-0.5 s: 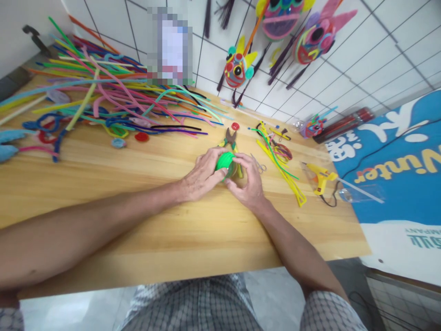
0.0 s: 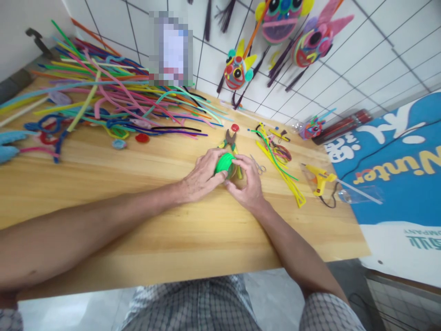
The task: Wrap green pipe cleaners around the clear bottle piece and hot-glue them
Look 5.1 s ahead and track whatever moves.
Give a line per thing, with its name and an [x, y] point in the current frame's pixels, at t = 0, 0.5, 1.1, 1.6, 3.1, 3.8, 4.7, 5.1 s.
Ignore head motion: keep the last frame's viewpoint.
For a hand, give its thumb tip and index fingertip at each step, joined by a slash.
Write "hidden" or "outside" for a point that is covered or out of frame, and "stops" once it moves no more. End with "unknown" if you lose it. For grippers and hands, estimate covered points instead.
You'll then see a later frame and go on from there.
yellow hot glue gun: [322, 179] [322, 179] [322, 179] [322, 179] [322, 179] [322, 179] [320, 174] [284, 157]
right hand: [226, 179]/[231, 162] [226, 179]/[231, 162] [226, 179]/[233, 156] [225, 178]/[229, 155] [231, 174]/[230, 154] [232, 175]/[232, 153] [314, 172]/[314, 175] [268, 163]/[276, 169]

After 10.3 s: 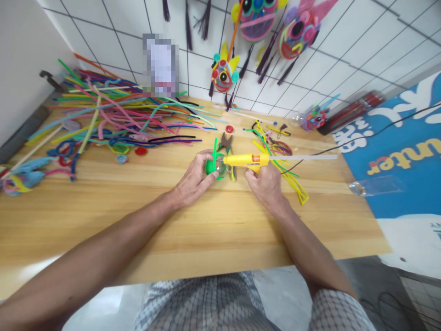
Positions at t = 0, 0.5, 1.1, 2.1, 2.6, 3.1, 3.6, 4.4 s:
yellow hot glue gun: [249, 160] [250, 160] [250, 160] [262, 156] [332, 162] [321, 169] stops
right hand: [251, 170]/[250, 171] [252, 170]/[250, 168] [252, 170]/[250, 169] [257, 163]/[257, 166] [320, 165]/[324, 167] [306, 172]/[310, 172] [212, 155]/[216, 152] [221, 157]/[226, 160]

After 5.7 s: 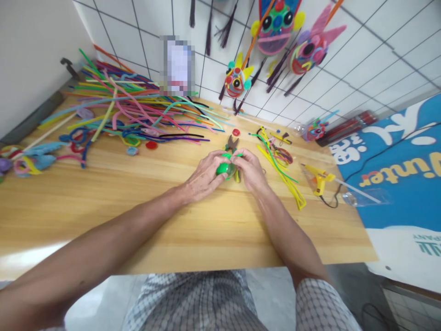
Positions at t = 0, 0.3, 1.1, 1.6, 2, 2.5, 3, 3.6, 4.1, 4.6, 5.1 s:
clear bottle piece wrapped in green pipe cleaner: [225, 167] [225, 167] [224, 166] [223, 168] [223, 168] [224, 167] [224, 165] [227, 159] stops
left hand: [227, 175]/[231, 165] [226, 174]/[230, 164] [226, 173]/[229, 162] [223, 170]/[224, 157] [223, 169]/[225, 159] [223, 168]/[225, 157] [224, 169]/[227, 156] [227, 164]/[231, 151] stops
right hand: [230, 157]/[233, 159] [236, 155]/[237, 148] [226, 177]/[229, 159] [226, 179]/[226, 162] [227, 179]/[228, 162] [227, 179]/[230, 159] [228, 179]/[228, 158] [231, 172]/[231, 154] [229, 170]/[229, 152] stops

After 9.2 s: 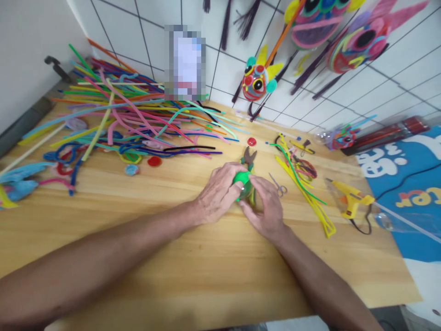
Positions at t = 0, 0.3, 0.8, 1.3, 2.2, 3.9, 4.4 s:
left hand: [240, 183]/[248, 174] [239, 184]/[248, 172] [242, 188]/[250, 173] [242, 187]/[250, 174] [248, 192]/[250, 177] stops
right hand: [241, 199]/[251, 179] [243, 198]/[252, 178] [244, 199]/[251, 181] [244, 199]/[249, 182] [245, 203]/[247, 186] [345, 203]/[347, 206] [343, 196]/[352, 200]

